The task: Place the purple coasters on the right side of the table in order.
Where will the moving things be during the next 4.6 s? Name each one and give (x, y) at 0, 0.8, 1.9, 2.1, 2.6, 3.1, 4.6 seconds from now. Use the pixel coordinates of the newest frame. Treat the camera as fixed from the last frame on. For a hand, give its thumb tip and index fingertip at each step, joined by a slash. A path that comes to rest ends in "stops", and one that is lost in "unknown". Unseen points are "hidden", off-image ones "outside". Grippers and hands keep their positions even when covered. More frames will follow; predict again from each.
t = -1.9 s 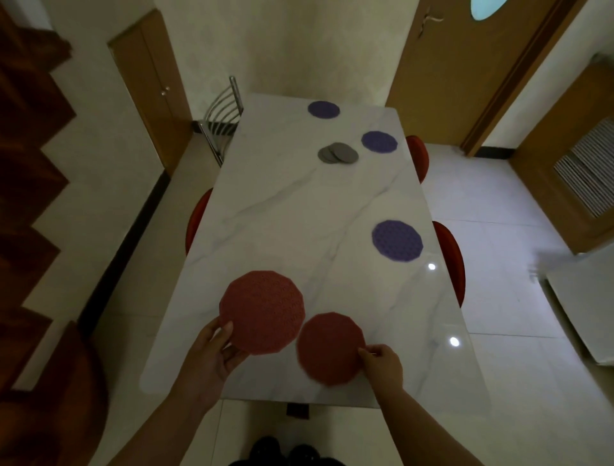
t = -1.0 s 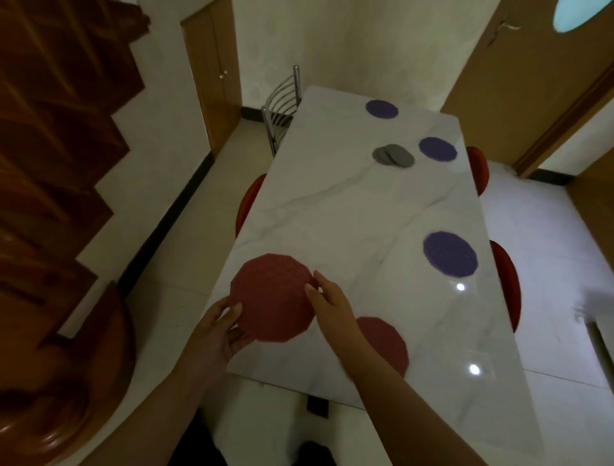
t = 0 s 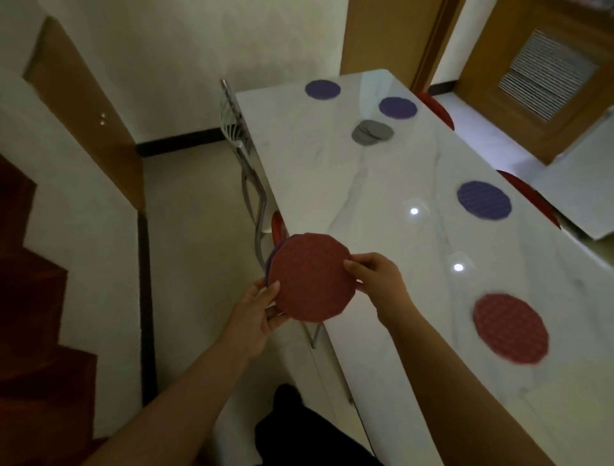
red polygonal coaster: (313, 277) (332, 202) (335, 247) stops
purple polygonal coaster: (270, 263) (306, 186) (312, 177) (312, 174) (316, 174) (313, 135) (285, 134)
left hand: (280, 286)/(281, 277) (298, 185)/(302, 188) (294, 165)/(299, 167) (294, 163)/(298, 164) (296, 165)/(301, 165) (296, 118)/(301, 124) (274, 123)/(276, 125)
right hand: (346, 263)/(347, 262) (360, 213)/(361, 209) (342, 270)/(345, 271) (341, 272)/(339, 271) (356, 256)/(367, 267) (334, 150)/(341, 146) (289, 143)/(298, 148)

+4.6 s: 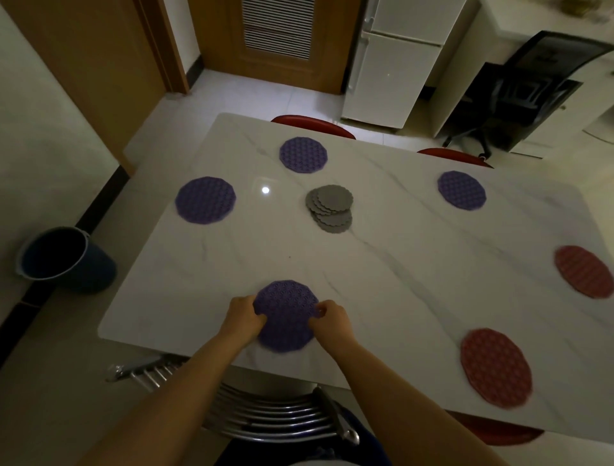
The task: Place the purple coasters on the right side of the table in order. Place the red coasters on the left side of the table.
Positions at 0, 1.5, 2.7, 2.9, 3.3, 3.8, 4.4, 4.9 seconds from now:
stack of gray scalloped coasters: (330, 207) (333, 199) (310, 218) (308, 219) (309, 225) (317, 225) (302, 227) (300, 231)
gray scalloped coaster: hidden hidden (329, 200) (328, 201) (337, 191) hidden hidden hidden
left hand: (256, 319)/(264, 319) (304, 217)/(303, 209) (298, 227)/(297, 216) (296, 229)/(295, 218) (296, 235)/(296, 223) (304, 233)/(304, 222) (292, 238)/(290, 228) (289, 242)/(286, 233)
right hand: (312, 321)/(315, 309) (342, 203)/(351, 193) (334, 199)/(346, 192) (332, 201)/(343, 189) (352, 185)/(351, 184) (328, 216)/(329, 211) (324, 202)/(335, 191) (323, 208)/(337, 187)

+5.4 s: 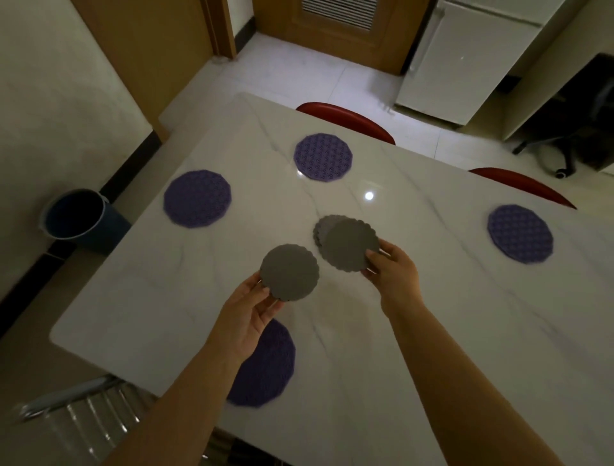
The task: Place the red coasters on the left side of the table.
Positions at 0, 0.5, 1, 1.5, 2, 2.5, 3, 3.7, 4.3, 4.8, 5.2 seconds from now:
stack of gray scalloped coasters: (290, 272) (307, 320) (287, 313) (286, 293) (286, 292) (288, 303) (319, 328) (306, 324) (283, 300) (287, 297) (294, 306)
gray scalloped coaster: hidden (338, 244) (338, 244) (338, 235) (337, 236) (332, 288) hidden hidden hidden hidden hidden
gray scalloped coaster: hidden hidden hidden hidden hidden (339, 250) (339, 250) (339, 250) (338, 246) (337, 246) (343, 269)
left hand: (270, 286)/(273, 269) (280, 334)/(286, 314) (259, 327)/(264, 308) (261, 308)/(267, 290) (261, 306)/(266, 289) (268, 315)/(275, 296) (290, 334)/(298, 314) (275, 331)/(285, 311) (256, 313)/(265, 295) (262, 309)/(269, 292) (269, 319)/(275, 299)
right hand: (369, 253)/(372, 241) (332, 314)/(333, 298) (326, 289)/(325, 278) (344, 240)/(365, 227) (351, 245)/(363, 232) (354, 285)/(360, 280) (339, 320)/(352, 315) (332, 318)/(332, 302) (341, 251)/(362, 237) (346, 248)/(360, 232) (366, 267)/(368, 262)

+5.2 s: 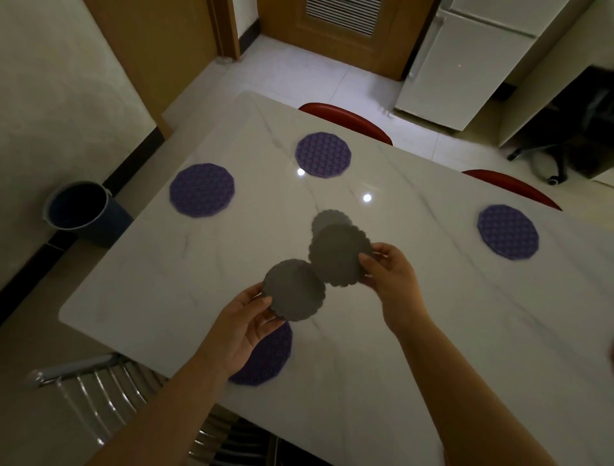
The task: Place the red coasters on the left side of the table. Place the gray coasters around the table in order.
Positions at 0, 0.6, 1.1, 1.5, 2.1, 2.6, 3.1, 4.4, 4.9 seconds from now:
stack of gray scalloped coasters: (294, 289) (310, 305) (312, 306) (306, 291) (299, 271) (302, 277) (363, 321) (370, 365) (282, 356)
gray scalloped coaster: (341, 255) (319, 307) hidden hidden hidden hidden hidden hidden hidden
gray scalloped coaster: (331, 220) (331, 220) (331, 220) (331, 220) (331, 228) (351, 236) (387, 326) hidden hidden
left hand: (270, 300)/(276, 284) (283, 310)/(292, 293) (287, 313)/(292, 295) (281, 299)/(285, 284) (279, 279)/(283, 267) (280, 287)/(285, 272) (341, 326)/(344, 301) (337, 372)/(345, 339) (243, 368)/(255, 335)
right hand: (361, 254)/(364, 249) (339, 301)/(344, 296) (335, 300)/(336, 285) (347, 245)/(342, 249) (328, 233)/(359, 218) (368, 238)/(376, 227) (403, 324)/(418, 307) (402, 376)/(419, 350) (317, 359)/(322, 359)

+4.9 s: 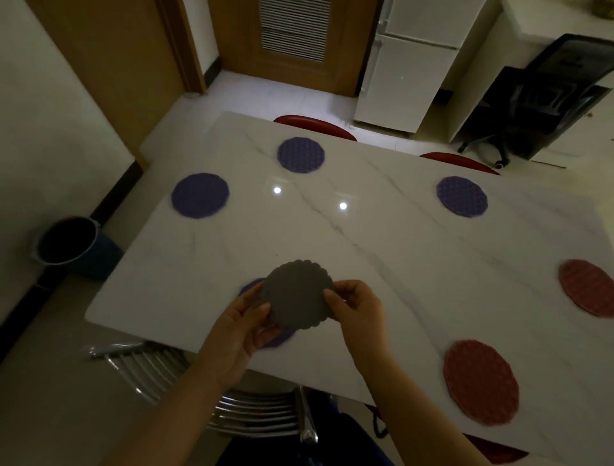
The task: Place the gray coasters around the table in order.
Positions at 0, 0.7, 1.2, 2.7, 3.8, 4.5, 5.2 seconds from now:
stack of gray scalloped coasters: (297, 294) (243, 295) (246, 301) (377, 322) (521, 388) outside outside
gray scalloped coaster: hidden hidden hidden (425, 324) (550, 405) (541, 407) (541, 407)
left hand: (268, 308)/(272, 286) (216, 313)/(218, 288) (219, 317)/(221, 292) (361, 329)/(359, 308) (510, 401)/(494, 373) outside outside
right hand: (326, 290)/(330, 288) (349, 329)/(351, 328) (353, 324)/(360, 316) (454, 332)/(461, 336) (578, 415)/(576, 412) outside outside

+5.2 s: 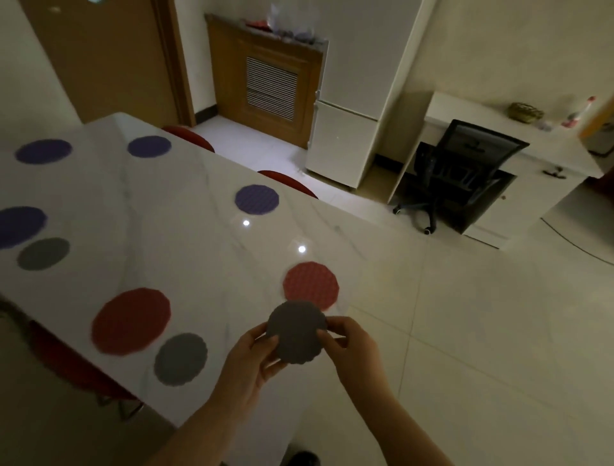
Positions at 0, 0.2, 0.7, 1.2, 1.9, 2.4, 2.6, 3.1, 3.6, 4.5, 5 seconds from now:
stack of gray scalloped coasters: (297, 331) (311, 300) (331, 265) (345, 252) (307, 268) (308, 268) (316, 251) (348, 188) (341, 148) (267, 156) (276, 163)
gray scalloped coaster: hidden hidden hidden hidden hidden hidden hidden hidden hidden (246, 145) (225, 175)
left hand: (280, 337)/(276, 324) (298, 305)/(292, 297) (327, 271)/(311, 270) (344, 262)/(333, 260) (307, 280)/(297, 277) (307, 280)/(298, 277) (315, 260)/(305, 260) (346, 193)/(335, 198) (343, 151)/(332, 159) (273, 161)/(274, 158) (286, 164)/(286, 164)
right hand: (318, 331)/(320, 319) (331, 293)/(338, 292) (346, 256)/(341, 245) (353, 234)/(357, 233) (348, 238)/(347, 239) (344, 237)/(342, 235) (339, 226)/(336, 228) (355, 177)/(345, 173) (342, 139)/(344, 135) (240, 137)/(238, 137) (218, 167)/(216, 172)

